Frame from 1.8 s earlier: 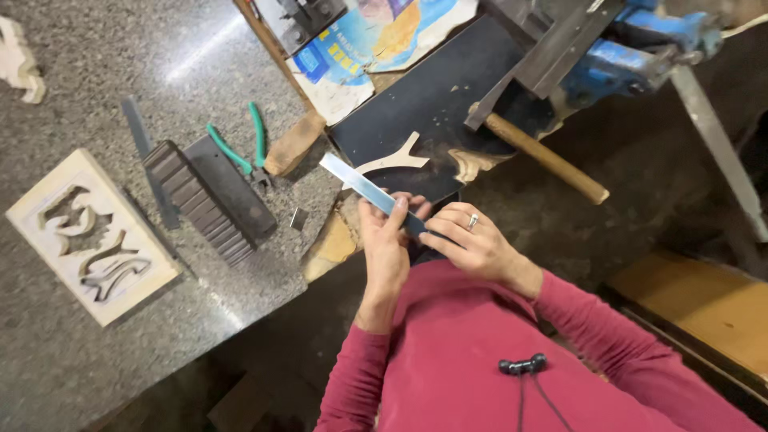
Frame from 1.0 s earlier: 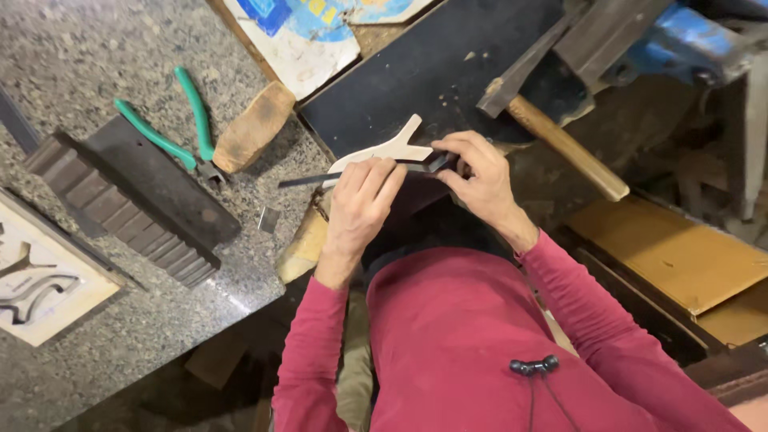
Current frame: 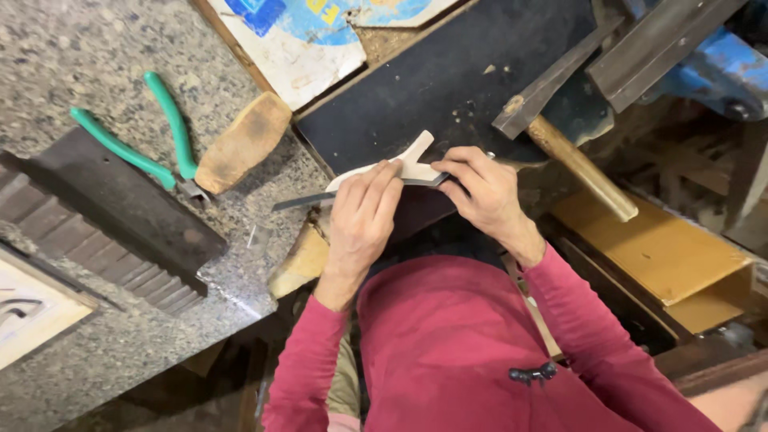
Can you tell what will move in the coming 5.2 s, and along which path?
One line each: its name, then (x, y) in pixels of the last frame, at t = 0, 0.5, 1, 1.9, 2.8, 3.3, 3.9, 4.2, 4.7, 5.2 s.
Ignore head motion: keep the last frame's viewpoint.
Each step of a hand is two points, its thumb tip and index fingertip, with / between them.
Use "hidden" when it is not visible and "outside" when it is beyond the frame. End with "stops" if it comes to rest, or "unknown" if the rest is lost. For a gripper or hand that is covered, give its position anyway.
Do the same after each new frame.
thin blue steel strip: (366, 188) (363, 189) (354, 189) (357, 187) (387, 186) (497, 225) outside outside outside outside
long metal lever handle of the bender: (754, 192) (754, 192) (754, 192) (754, 192) (754, 192) (754, 192) (700, 162) (716, 170) (682, 165) (673, 162)
left hand: (391, 193)/(398, 173) (387, 188)/(393, 172) (380, 185)/(384, 167) (336, 199)/(339, 182) (360, 204)/(391, 185) (463, 251)/(501, 207) outside outside outside outside
right hand: (440, 181)/(438, 164) (432, 184)/(435, 162) (429, 181)/(426, 158) (429, 181)/(425, 161) (445, 192)/(442, 164) (561, 200)/(580, 185) (703, 205)/(731, 202) (744, 224)/(757, 232) (710, 209)/(721, 203) (717, 210)/(723, 210)

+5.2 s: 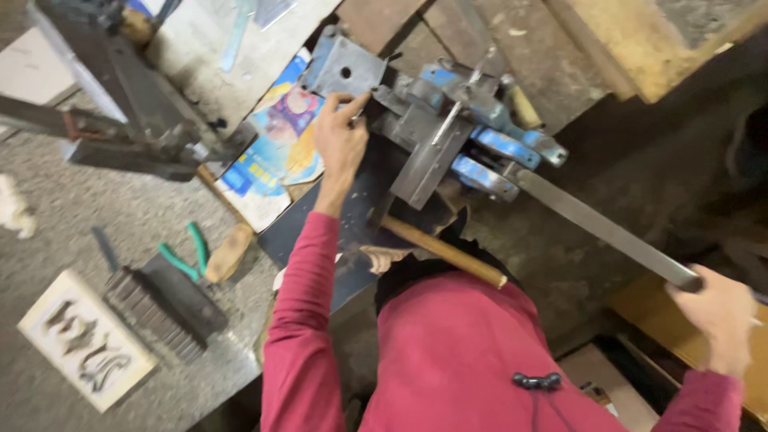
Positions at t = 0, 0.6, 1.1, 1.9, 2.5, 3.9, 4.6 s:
thin blue steel strip: (374, 89) (370, 82) (366, 88) (368, 80) (371, 62) (303, 277) (301, 272)
long metal lever handle of the bender: (618, 236) (613, 223) (600, 231) (601, 230) (597, 222) (443, 255) hidden
left hand: (366, 113)/(372, 89) (348, 126)/(364, 87) (349, 121)/(358, 94) (349, 109)/(360, 87) (362, 96)/(358, 87) (281, 294)/(274, 292) (280, 289)/(276, 286)
right hand: (676, 278)/(689, 278) (661, 275)/(677, 275) (645, 288)/(664, 285) (648, 279)/(664, 273) (622, 274)/(642, 260) (346, 267)/(340, 261) (342, 260)/(336, 254)

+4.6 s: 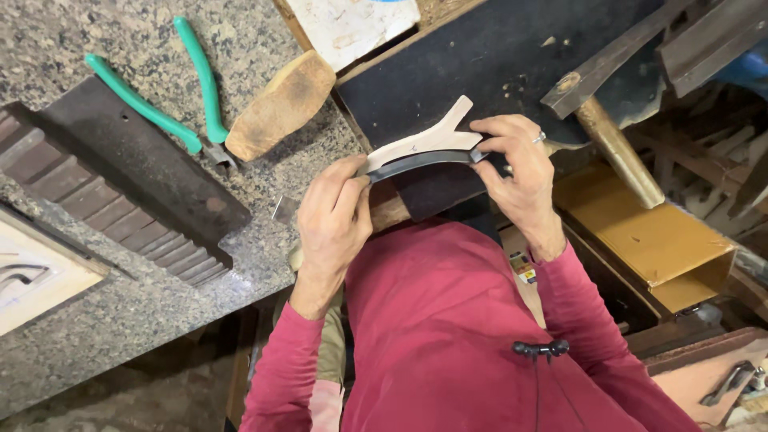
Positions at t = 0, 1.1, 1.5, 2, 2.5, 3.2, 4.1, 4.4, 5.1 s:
thin blue steel strip: (408, 162) (402, 154) (422, 151) (453, 162) outside outside outside (652, 80) (423, 169)
long metal lever handle of the bender: hidden hidden hidden hidden (744, 187) (738, 181) (754, 183) outside outside
left hand: (364, 184)/(365, 179) (380, 170)/(380, 148) (392, 174)/(412, 147) (433, 184)/(455, 169) outside outside outside (611, 117)/(672, 63) (411, 186)/(430, 171)
right hand: (474, 154)/(485, 146) (470, 145)/(466, 129) (469, 148)/(465, 132) (535, 182)/(583, 151) (714, 224)/(733, 229) (738, 224)/(746, 224) (727, 212)/(755, 209) outside (479, 169)/(488, 132)

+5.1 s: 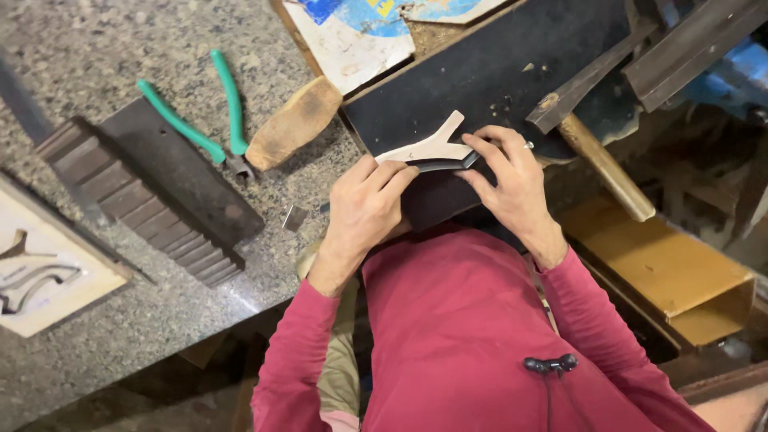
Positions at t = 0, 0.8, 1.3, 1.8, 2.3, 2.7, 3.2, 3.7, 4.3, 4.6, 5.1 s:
thin blue steel strip: (408, 169) (410, 160) (409, 161) (408, 160) (396, 169) (390, 172) (398, 169) (514, 181) outside outside outside
long metal lever handle of the bender: outside outside outside outside outside outside outside outside outside (730, 185) (729, 192)
left hand: (396, 185)/(412, 170) (395, 169)/(401, 163) (399, 165)/(403, 158) (397, 165)/(401, 157) (382, 179)/(383, 165) (365, 189)/(367, 170) (365, 190)/(376, 169) (455, 222)/(465, 184) (699, 5)/outside outside outside
right hand: (461, 171)/(468, 135) (468, 161)/(469, 141) (465, 158)/(468, 139) (463, 166)/(462, 139) (461, 167)/(459, 142) (467, 165)/(466, 141) (467, 162)/(464, 139) (612, 157)/(612, 134) outside (739, 225)/(757, 228) (757, 243)/outside

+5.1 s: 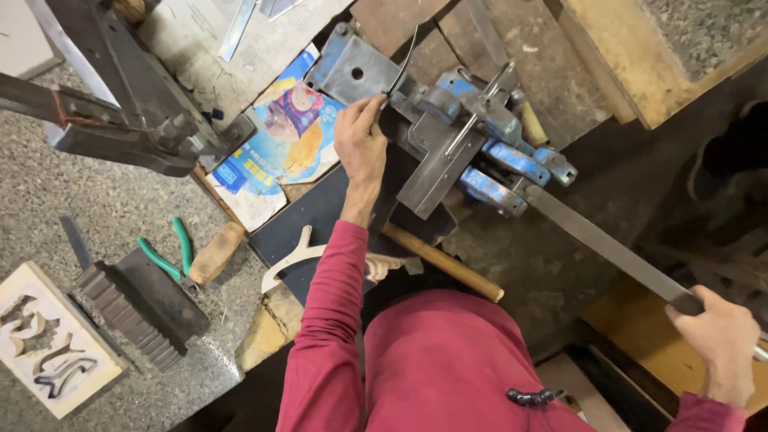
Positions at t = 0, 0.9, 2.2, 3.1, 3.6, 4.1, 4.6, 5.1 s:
thin blue steel strip: (397, 79) (385, 85) (365, 234) (297, 265) (293, 266) (280, 267) (278, 264) (273, 265)
long metal lever handle of the bender: (626, 260) (599, 251) (606, 252) stops
left hand: (374, 113)/(379, 95) (362, 121)/(374, 94) (321, 256)/(337, 234) (286, 273)/(294, 262) (272, 276)/(278, 265) (262, 281)/(260, 275) (261, 277)/(255, 271) (257, 275)/(252, 269)
right hand: (671, 307)/(689, 304) (637, 292)/(653, 281) (399, 251)/(410, 207) (330, 278)/(334, 272) (321, 278)/(323, 270) (321, 270)/(316, 245) (314, 267)/(305, 237) (315, 256)/(300, 243)

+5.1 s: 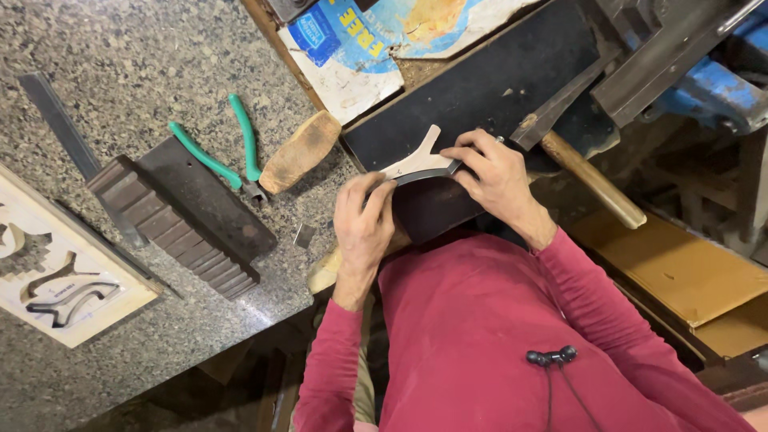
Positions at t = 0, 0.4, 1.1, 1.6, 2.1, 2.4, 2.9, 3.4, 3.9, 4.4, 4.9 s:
thin blue steel strip: (408, 178) (406, 176) (391, 178) (401, 175) (403, 177) (429, 163) outside outside outside outside (588, 60)
long metal lever handle of the bender: outside outside outside outside outside outside (725, 177) (715, 178) (710, 172) (724, 178) outside
left hand: (388, 190)/(389, 182) (387, 184)/(388, 179) (372, 199)/(368, 184) (374, 194)/(383, 175) (378, 194)/(388, 179) (393, 186)/(410, 167) outside outside outside outside (546, 109)/(570, 69)
right hand: (457, 171)/(446, 153) (456, 168)/(448, 151) (452, 168)/(444, 150) (451, 168)/(443, 150) (450, 172)/(443, 153) (542, 174)/(567, 145) (726, 215)/(751, 216) (743, 221)/(754, 218) (735, 216)/(744, 217) (731, 215)/(747, 210) outside

